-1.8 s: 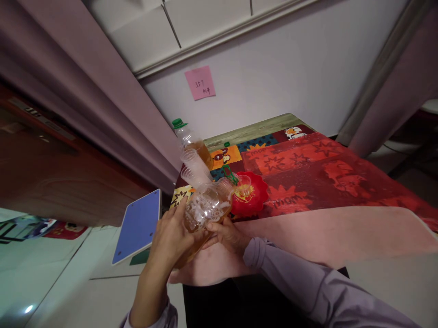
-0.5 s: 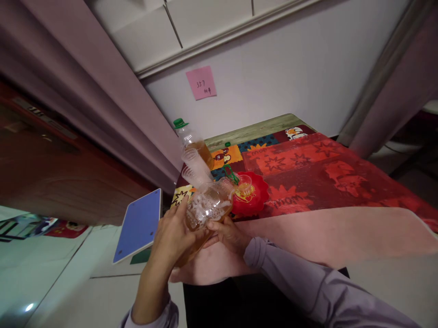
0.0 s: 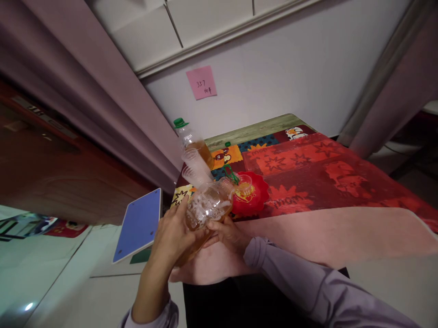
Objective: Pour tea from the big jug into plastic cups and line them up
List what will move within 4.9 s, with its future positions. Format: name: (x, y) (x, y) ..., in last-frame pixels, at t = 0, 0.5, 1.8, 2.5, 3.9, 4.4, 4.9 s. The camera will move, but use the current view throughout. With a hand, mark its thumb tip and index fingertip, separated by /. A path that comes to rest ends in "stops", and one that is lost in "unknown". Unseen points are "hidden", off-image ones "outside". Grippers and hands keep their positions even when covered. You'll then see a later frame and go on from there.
large clear jug with green handle: (205, 212) (205, 210) (176, 230) (177, 229) hidden hidden (177, 232)
small clear plastic cup: (245, 187) (245, 187) (245, 187) (247, 184) (314, 131) hidden hidden
left hand: (205, 223)/(190, 193) (207, 224)/(189, 194) (191, 247)/(171, 234) (192, 246)/(177, 237) unknown
right hand: (206, 225)/(201, 215) (206, 226)/(205, 213) (215, 222)/(218, 224) (242, 190)/(248, 173) (310, 128)/(322, 124) unknown

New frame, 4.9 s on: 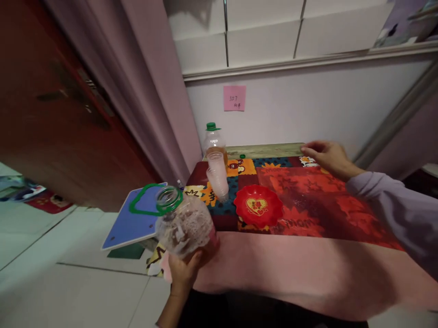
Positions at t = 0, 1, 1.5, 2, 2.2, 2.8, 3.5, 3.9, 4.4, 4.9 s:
large clear jug with green handle: (186, 228) (193, 223) (194, 225) (192, 221) (190, 221) (187, 221) (193, 217) (215, 212) (215, 216) (217, 217)
small clear plastic cup: hidden (219, 161) (219, 163) (258, 191) (258, 196) stops
left hand: (200, 249)/(191, 242) (203, 251)/(183, 232) (203, 251)/(183, 232) (203, 247)/(183, 231) (203, 247)/(183, 233) (203, 245)/(182, 231) (206, 236)/(185, 221) (220, 231)/(199, 208) (219, 231)/(199, 206) (218, 234)/(201, 204)
right hand: (301, 150)/(301, 152) (220, 176)/(221, 178) (220, 170)/(220, 171) (261, 198)/(261, 199) (263, 202)/(262, 202) (252, 202)/(250, 198) (209, 251)/(213, 215) (218, 243)/(211, 222) (218, 237)/(208, 223) (219, 240)/(211, 218)

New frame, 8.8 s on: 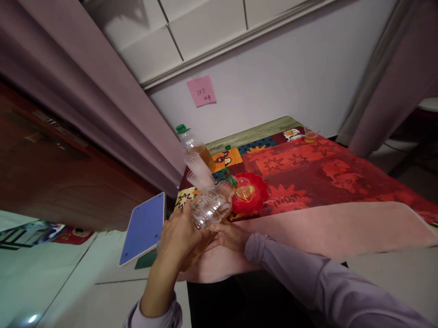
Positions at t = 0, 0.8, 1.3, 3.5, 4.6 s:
large clear jug with green handle: (207, 211) (207, 211) (207, 211) (208, 210) (176, 227)
left hand: (207, 225)/(193, 206) (207, 225)/(194, 206) (207, 225)/(194, 206) (211, 225)/(191, 199) (188, 242)/(175, 231)
right hand: (208, 231)/(200, 223) (208, 230)/(201, 223) (209, 230)/(201, 224) (208, 230)/(206, 214) (216, 222)/(218, 220)

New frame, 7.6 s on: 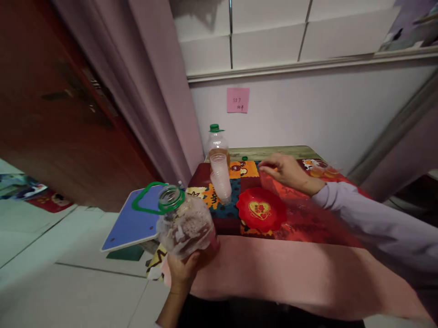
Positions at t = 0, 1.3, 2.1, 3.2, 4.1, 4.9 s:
large clear jug with green handle: (186, 228) (193, 225) (189, 221) (207, 214) (218, 217) (225, 214)
small clear plastic cup: hidden (248, 186) (263, 200) stops
left hand: (198, 250)/(188, 238) (201, 250)/(182, 230) (200, 246)/(182, 229) (214, 233)/(190, 215) (216, 234)/(198, 208) (225, 227)/(212, 205)
right hand: (261, 168)/(258, 168) (256, 185)/(255, 187) (268, 206)/(266, 188) (221, 248)/(217, 213) (220, 242)/(209, 229) (225, 235)/(213, 226)

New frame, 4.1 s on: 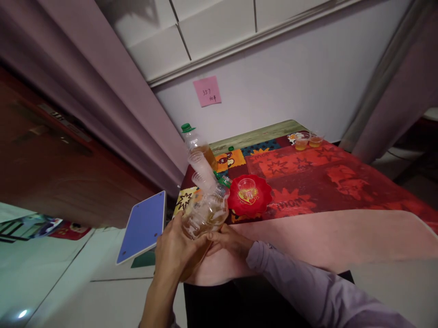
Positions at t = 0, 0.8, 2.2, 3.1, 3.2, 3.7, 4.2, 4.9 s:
large clear jug with green handle: (203, 215) (209, 211) (211, 209) (211, 208) (211, 208) (211, 208) (211, 208) (194, 212)
left hand: (204, 230)/(184, 211) (210, 223)/(195, 206) (213, 220)/(196, 204) (214, 220)/(195, 199) (214, 220)/(195, 199) (214, 220)/(195, 200) (213, 220)/(196, 202) (199, 229)/(176, 213)
right hand: (204, 238)/(197, 227) (210, 230)/(201, 224) (212, 226)/(203, 220) (213, 226)/(203, 222) (213, 225)/(203, 221) (213, 226)/(203, 221) (212, 225)/(203, 221) (206, 238)/(204, 217)

